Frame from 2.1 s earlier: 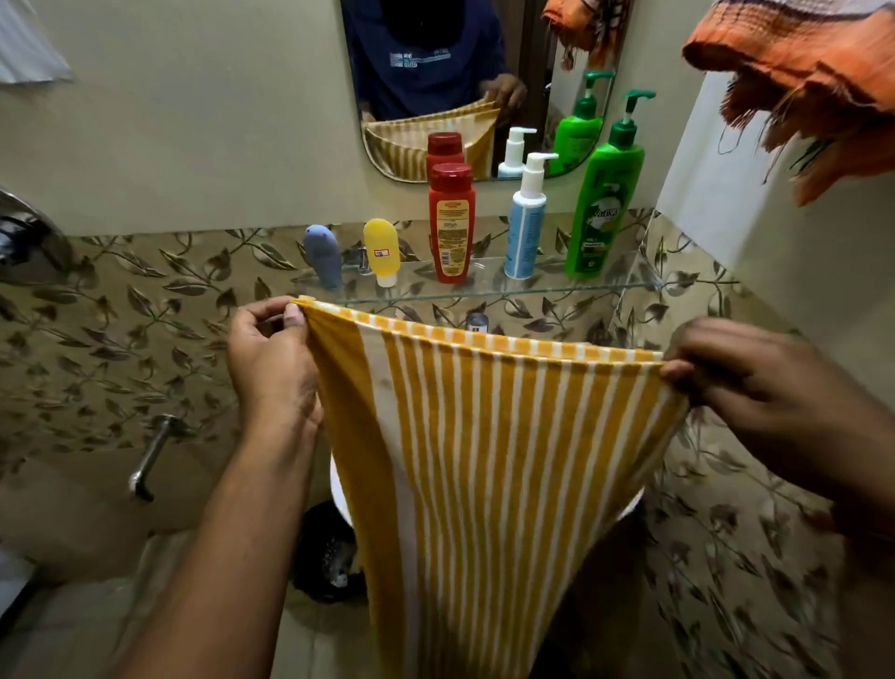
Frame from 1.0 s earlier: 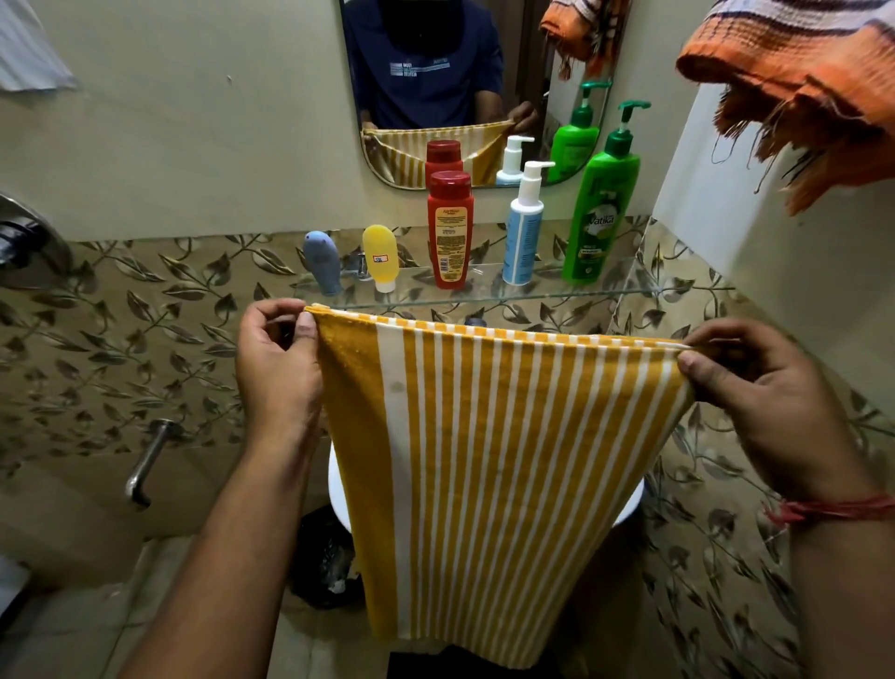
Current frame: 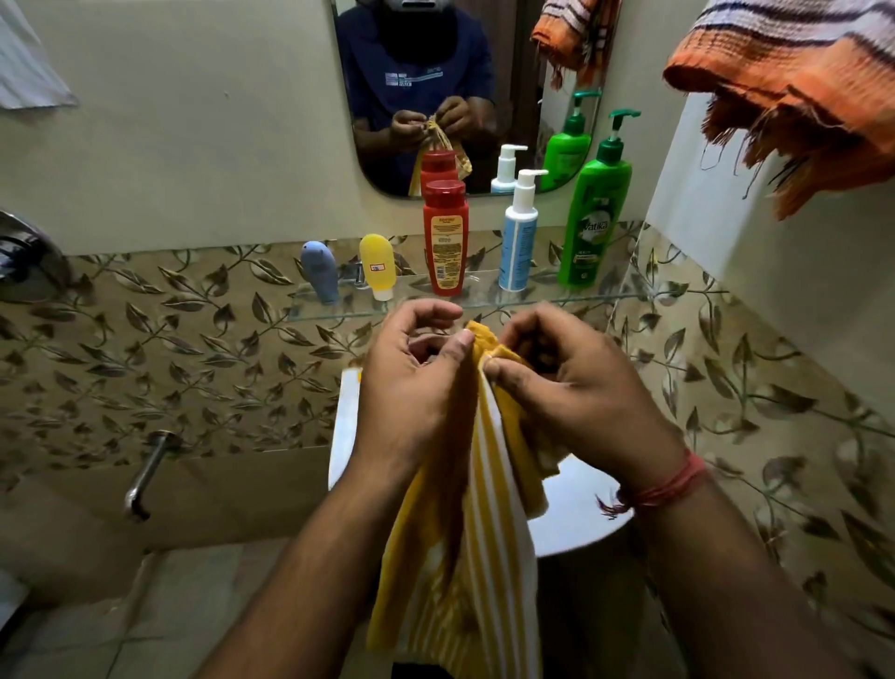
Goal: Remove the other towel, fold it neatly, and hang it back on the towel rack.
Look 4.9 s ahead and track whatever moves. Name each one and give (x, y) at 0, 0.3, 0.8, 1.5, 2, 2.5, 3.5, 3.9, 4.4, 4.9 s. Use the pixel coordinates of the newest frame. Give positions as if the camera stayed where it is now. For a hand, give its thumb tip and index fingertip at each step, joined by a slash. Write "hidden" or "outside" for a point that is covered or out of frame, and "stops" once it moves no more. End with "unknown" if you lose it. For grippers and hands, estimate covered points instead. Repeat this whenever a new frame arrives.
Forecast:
yellow and white striped towel: (468, 504) (456, 504) (458, 514) (503, 484) (478, 475) (466, 471) (471, 473) (474, 480) (486, 483) (500, 435)
left hand: (465, 333)/(459, 311) (459, 349)/(466, 327) (475, 368)/(468, 341) (426, 346)/(429, 295) (417, 334)/(422, 295) (409, 325)/(410, 287) (398, 333)/(400, 298) (400, 341)/(402, 303) (393, 338)/(401, 290) (399, 278)/(392, 240)
right hand: (486, 364)/(495, 351) (469, 353)/(503, 328) (481, 357)/(478, 347) (573, 366)/(574, 372) (572, 377)/(585, 324) (567, 381)/(520, 355) (572, 390)/(575, 405) (570, 385)/(573, 393) (576, 346)/(543, 332) (606, 268)/(589, 245)

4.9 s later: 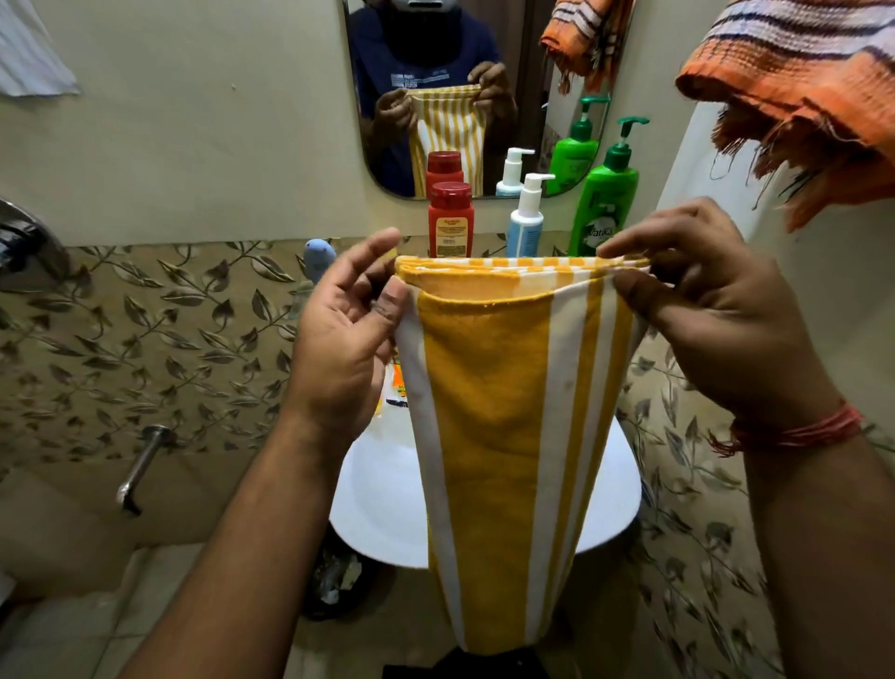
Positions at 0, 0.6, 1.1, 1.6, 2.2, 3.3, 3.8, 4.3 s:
yellow and white striped towel: (503, 441) (517, 424) (487, 385) (529, 450) (515, 487) (520, 470) (542, 473) (552, 457)
left hand: (406, 279)/(399, 241) (468, 318)/(468, 289) (417, 214)/(438, 209) (494, 407)/(490, 383) (474, 389)/(460, 353) (467, 354)/(410, 281) (464, 381)/(440, 283) (461, 359)/(478, 292)
right hand: (615, 276)/(600, 252) (651, 234)/(658, 196) (533, 371)/(538, 329) (592, 327)/(568, 304) (577, 378)/(552, 354) (588, 380)/(625, 318) (611, 369)/(646, 286) (651, 389)/(647, 311)

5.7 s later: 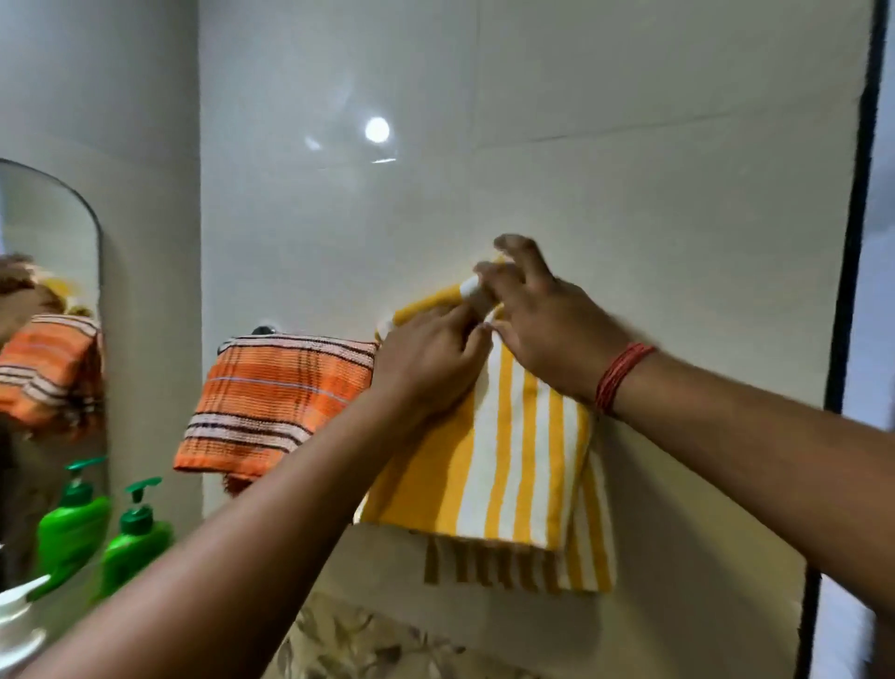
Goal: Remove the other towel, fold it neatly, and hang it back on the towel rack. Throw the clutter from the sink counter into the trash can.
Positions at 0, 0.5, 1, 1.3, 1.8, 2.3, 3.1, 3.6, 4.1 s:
yellow and white striped towel: (482, 455) (471, 462) (476, 458) (489, 466) (487, 460) (480, 453) (465, 447) (465, 447) hidden
left hand: (484, 322)/(478, 321) (478, 326)/(462, 358) (463, 329)/(459, 351) (460, 358)/(444, 368) (462, 351)/(443, 366) (450, 343)/(447, 353) outside/(392, 603) outside outside
right hand: (496, 324)/(487, 270) (482, 319)/(474, 328) (455, 397)/(452, 362) (481, 424)/(478, 359) (491, 415)/(495, 353) (508, 385)/(530, 351) outside/(461, 621) outside outside

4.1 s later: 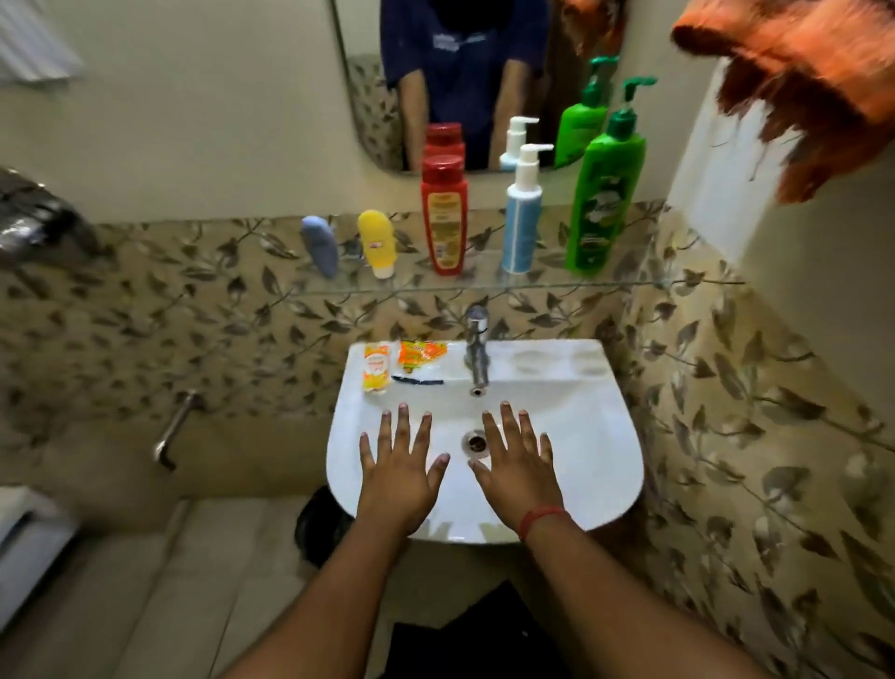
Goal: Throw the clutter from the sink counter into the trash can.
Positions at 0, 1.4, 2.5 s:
yellow and white sachet: (375, 367) (356, 356) (286, 506)
orange wrapper: (421, 353) (421, 353) (329, 504)
thin black strip: (418, 381) (378, 361) hidden
left hand: (445, 451)/(426, 408) (360, 386)/(356, 367) (297, 507)/(300, 506)
right hand: (473, 454)/(487, 409) (412, 401)/(400, 375) (310, 533)/(324, 529)

